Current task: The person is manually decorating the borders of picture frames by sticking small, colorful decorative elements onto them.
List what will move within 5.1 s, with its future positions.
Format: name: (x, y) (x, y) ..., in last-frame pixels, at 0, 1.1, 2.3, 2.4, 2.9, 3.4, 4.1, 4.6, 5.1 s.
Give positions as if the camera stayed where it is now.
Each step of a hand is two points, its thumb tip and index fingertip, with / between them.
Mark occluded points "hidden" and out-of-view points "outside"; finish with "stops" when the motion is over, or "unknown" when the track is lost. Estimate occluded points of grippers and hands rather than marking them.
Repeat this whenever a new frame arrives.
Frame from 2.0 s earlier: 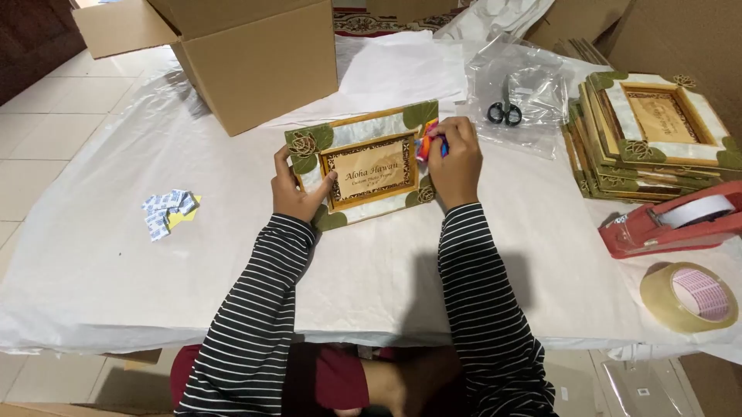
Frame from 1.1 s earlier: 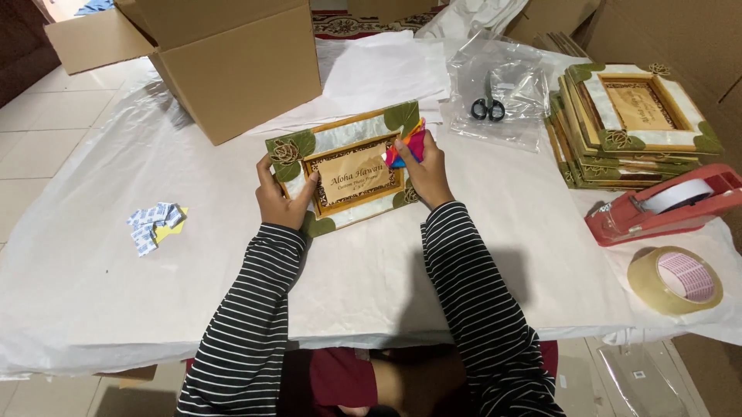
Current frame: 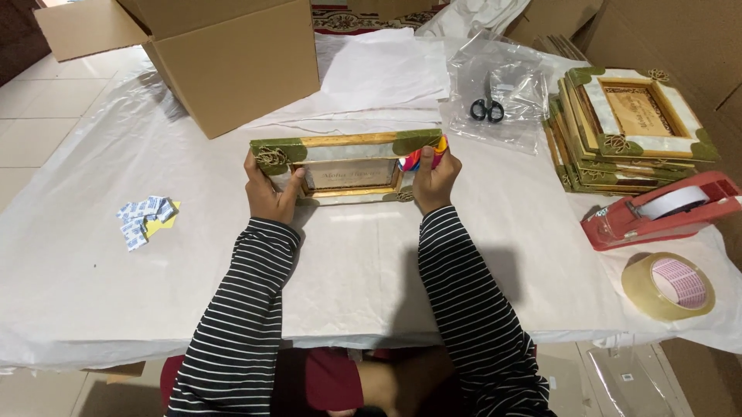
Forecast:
green and white Aloha Hawaii picture frame: (349, 167) (356, 176) (368, 178) (370, 178) (366, 178) (369, 181) (368, 177) (368, 173) (361, 170)
small multicolored cloth: (424, 155) (432, 147) (452, 144) (455, 144) (467, 146) (365, 176) (385, 157) (458, 133) (415, 155)
left hand: (302, 170)/(257, 143) (315, 179)/(272, 146) (340, 196)/(319, 169) (340, 198)/(323, 173) (336, 188)/(318, 181) (334, 189)/(310, 183) (331, 187)/(314, 177) (334, 187)/(316, 173) (330, 180)/(311, 170)
right hand: (432, 151)/(424, 152) (440, 139)/(430, 150) (459, 134)/(446, 145) (463, 134)/(448, 142) (481, 137)/(477, 131) (344, 175)/(350, 149) (387, 139)/(383, 112) (469, 120)/(470, 104) (424, 131)/(411, 130)

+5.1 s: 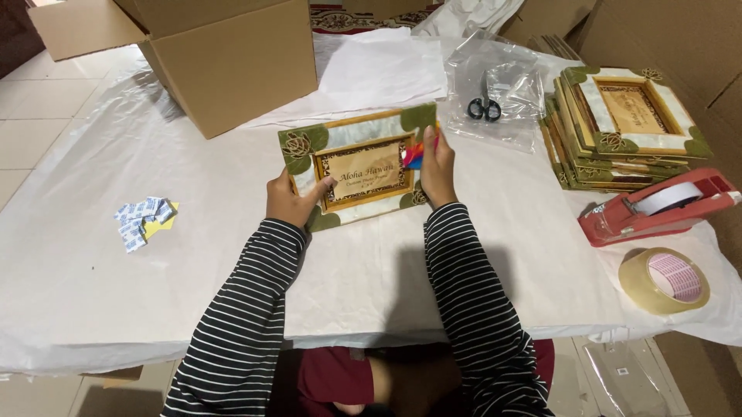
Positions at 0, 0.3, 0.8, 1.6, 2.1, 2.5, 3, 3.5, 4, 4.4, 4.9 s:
green and white Aloha Hawaii picture frame: (362, 169) (355, 169) (349, 165) (344, 168) (347, 168) (349, 168) (352, 167) (357, 166) (360, 168) stops
small multicolored cloth: (416, 154) (410, 166) (404, 164) (332, 207) (328, 213) (329, 216) (331, 216) (331, 171) (324, 195) (328, 213) (356, 210)
left hand: (330, 180)/(312, 170) (317, 170)/(306, 163) (307, 161)/(299, 156) (304, 162)/(299, 167) (303, 169)/(297, 170) (306, 168)/(299, 169) (313, 166)/(305, 166) (305, 168)/(306, 161) (314, 174)/(309, 168) (311, 172)/(307, 167) (310, 175)/(303, 164)
right hand: (426, 129)/(412, 129) (410, 142)/(407, 161) (405, 139)/(410, 145) (325, 204)/(331, 196) (326, 201)/(323, 202) (328, 221)/(324, 214) (338, 207)/(326, 206) (345, 184)/(340, 158) (325, 204)/(319, 188) (333, 215)/(327, 210) (369, 210)/(361, 207)

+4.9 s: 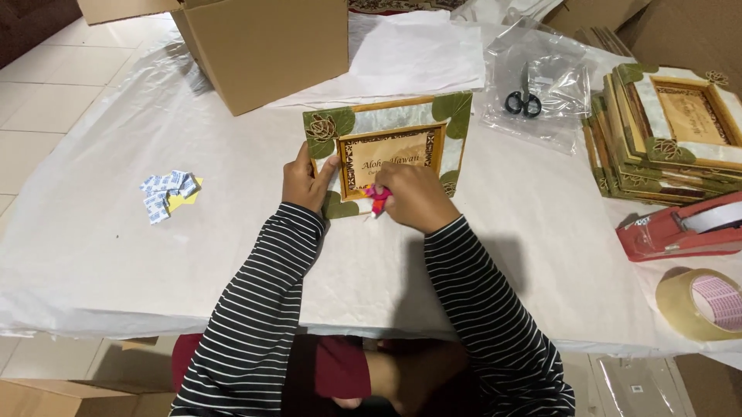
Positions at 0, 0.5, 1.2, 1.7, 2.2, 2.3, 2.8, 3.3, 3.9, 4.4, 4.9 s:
small multicolored cloth: (378, 198) (397, 191) (374, 201) (349, 197) (327, 193) (325, 190) (328, 194) (336, 205) (354, 205) (409, 187) (448, 145)
left hand: (333, 157)/(327, 145) (332, 155)/(327, 143) (336, 153)/(328, 143) (332, 155)/(329, 141) (320, 157)/(325, 151) (316, 157)/(324, 156) (311, 157)/(318, 162) (346, 164)/(317, 154) (349, 159)/(316, 147) (350, 157)/(317, 142) (347, 157)/(318, 138)
right hand: (391, 198)/(383, 195) (412, 194)/(405, 189) (380, 203)/(372, 191) (354, 187)/(350, 183) (332, 195)/(324, 182) (329, 200)/(322, 180) (335, 194)/(324, 185) (345, 195)/(332, 197) (361, 210)/(360, 207) (416, 192)/(413, 190) (452, 148)/(452, 142)

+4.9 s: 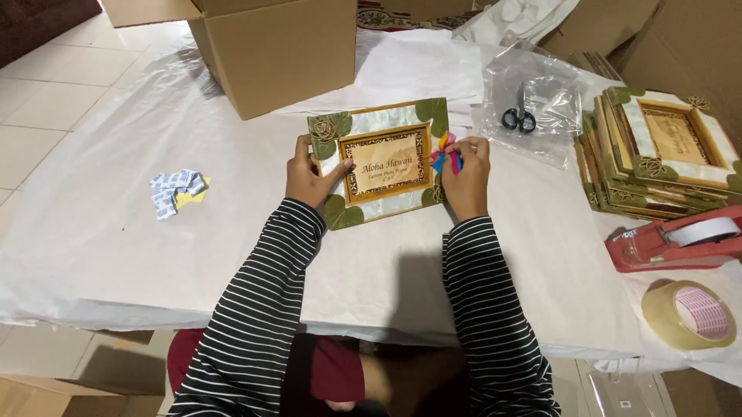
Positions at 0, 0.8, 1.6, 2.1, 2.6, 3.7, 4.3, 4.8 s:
green and white Aloha Hawaii picture frame: (381, 163) (390, 172) (399, 179) (401, 185) (395, 170) (371, 166) stops
small multicolored cloth: (446, 155) (468, 144) (505, 143) (499, 148) (463, 155) (448, 150) (433, 157) (497, 154)
left hand: (351, 162)/(324, 143) (354, 168)/(325, 144) (356, 178)/(326, 154) (362, 185)/(332, 160) (355, 165)/(322, 135) (319, 149)/(312, 153) stops
right hand: (450, 159)/(451, 153) (472, 135)/(463, 138) (506, 153)/(507, 129) (517, 139)/(495, 165) (477, 139)/(460, 168) (469, 136)/(454, 137) (412, 147)/(415, 156) (521, 136)/(490, 147)

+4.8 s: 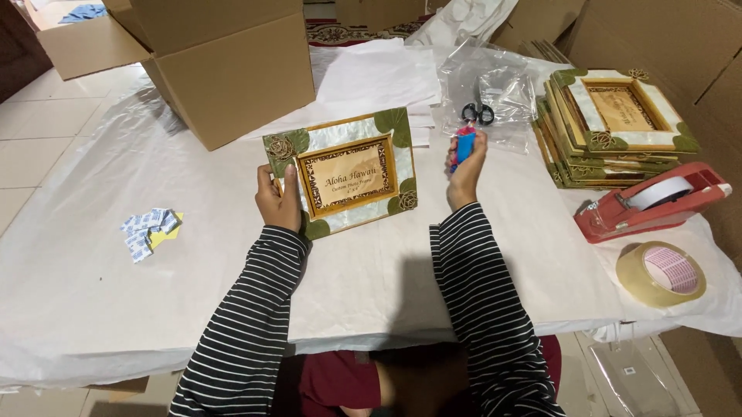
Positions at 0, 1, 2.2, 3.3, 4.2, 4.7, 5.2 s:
small multicolored cloth: (463, 148) (400, 153) (395, 147) (405, 157) (395, 160) stops
left hand: (289, 165)/(287, 171) (279, 164)/(282, 168) (273, 161)/(277, 166) (280, 164)/(281, 167) (280, 168)/(270, 160) (274, 164)/(272, 175) (275, 164)/(273, 176)
right hand: (481, 129)/(455, 142) (392, 151)/(395, 157) (388, 150)/(388, 159) (389, 157)/(394, 157) (377, 161)/(388, 161) (378, 162)/(385, 150) (383, 154)/(386, 160)

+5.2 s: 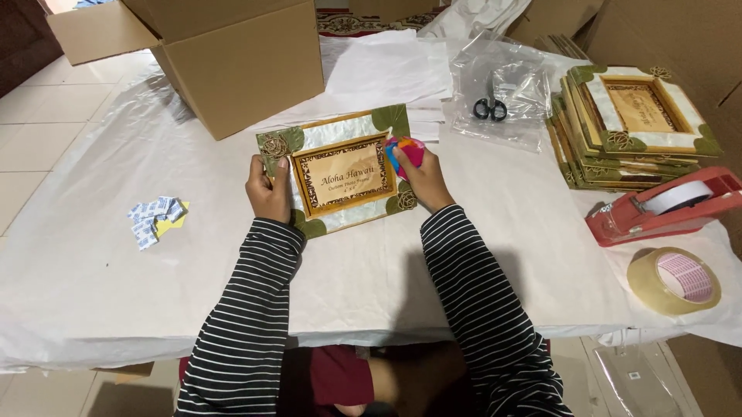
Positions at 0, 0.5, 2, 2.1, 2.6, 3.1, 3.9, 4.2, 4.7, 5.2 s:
green and white Aloha Hawaii picture frame: (342, 171) (342, 172) (349, 181) (350, 182) (351, 182) (350, 183) (356, 187) stops
small multicolored cloth: (405, 155) (404, 160) (420, 166) (420, 168) (425, 170) (431, 169) (426, 184) (421, 187) (418, 190) (412, 195)
left hand: (282, 158)/(280, 169) (282, 159)/(280, 171) (297, 179)/(281, 171) (298, 181)/(281, 171) (299, 182)/(279, 171) (299, 185)/(279, 174) (304, 196)/(284, 184) stops
right hand: (394, 150)/(396, 156) (387, 159)/(398, 159) (414, 162)/(411, 175) (407, 165)/(410, 173) (424, 163)/(417, 185) (434, 162)/(426, 183) (424, 174)/(423, 181) (410, 180)/(420, 180) stops

